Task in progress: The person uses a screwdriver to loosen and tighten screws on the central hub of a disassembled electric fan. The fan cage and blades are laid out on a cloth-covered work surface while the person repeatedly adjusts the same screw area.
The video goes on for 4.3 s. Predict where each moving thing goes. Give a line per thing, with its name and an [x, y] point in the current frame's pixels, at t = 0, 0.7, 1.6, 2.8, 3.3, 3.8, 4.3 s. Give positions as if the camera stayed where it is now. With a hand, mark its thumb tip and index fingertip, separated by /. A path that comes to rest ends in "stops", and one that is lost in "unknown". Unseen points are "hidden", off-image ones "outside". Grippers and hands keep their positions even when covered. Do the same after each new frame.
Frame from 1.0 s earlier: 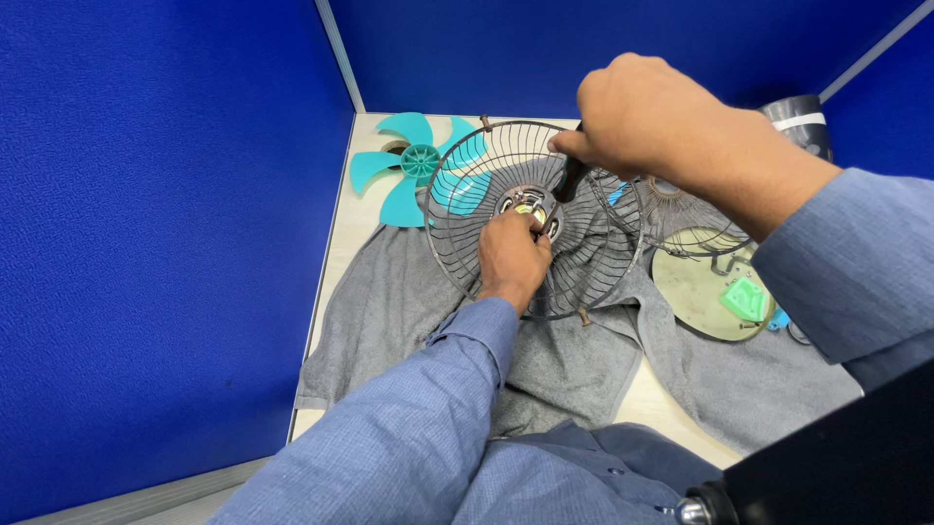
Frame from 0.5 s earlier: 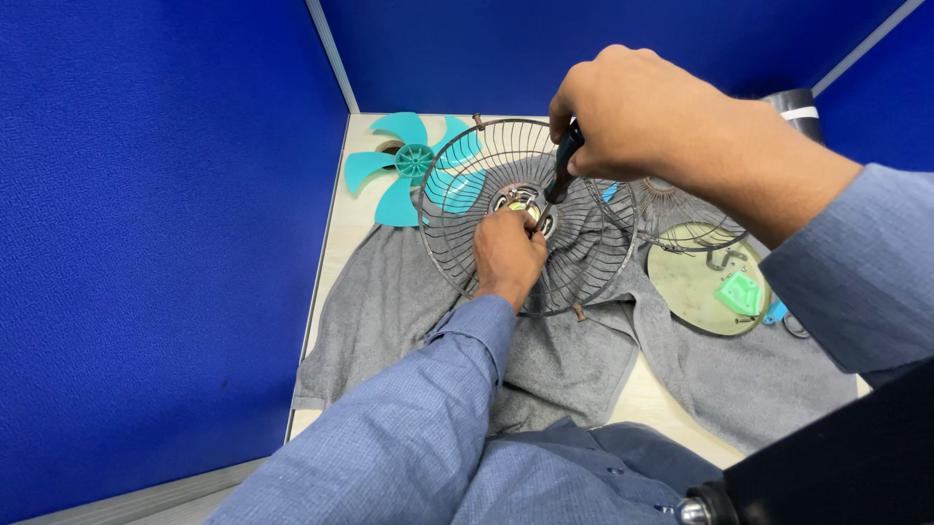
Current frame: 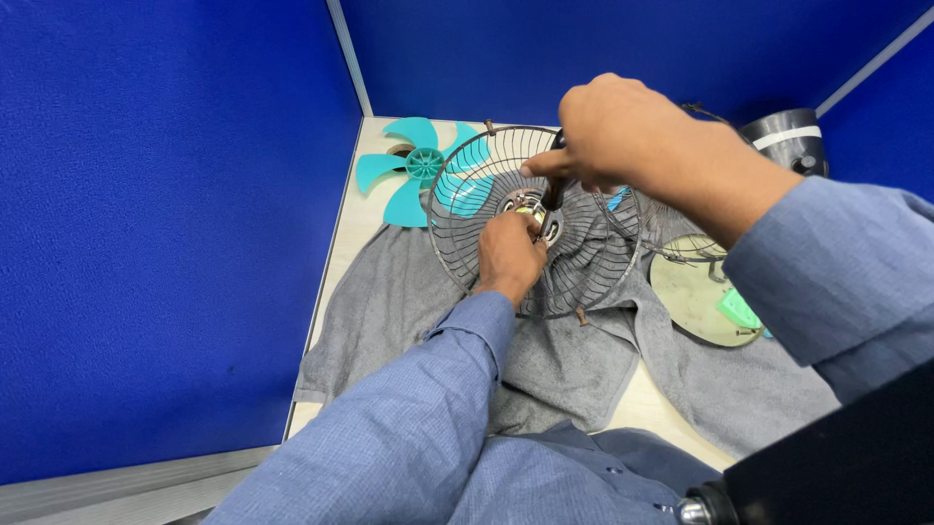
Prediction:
black-handled screwdriver: [555, 187] [573, 188] [562, 204] [548, 195] [546, 201] [541, 202] [537, 203]
right hand: [533, 180]/[600, 162] [561, 156]/[628, 179] [576, 196]/[616, 186] [551, 186]/[585, 160] [543, 190]/[586, 170] [533, 190]/[579, 171] [529, 189]/[569, 169]

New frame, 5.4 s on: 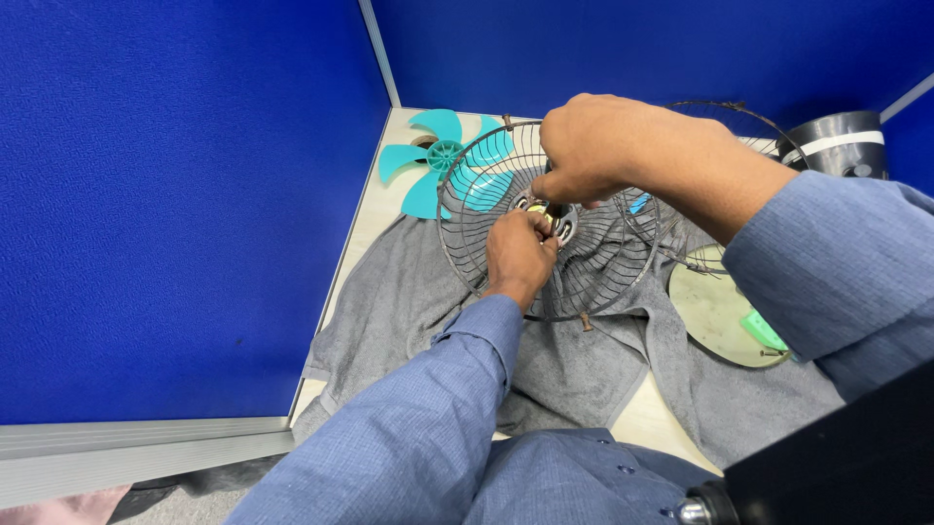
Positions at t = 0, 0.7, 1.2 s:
black-handled screwdriver: [558, 206] [563, 174] [572, 195]
right hand: [545, 193]/[591, 195] [585, 183]/[571, 152] [566, 182]/[631, 179]

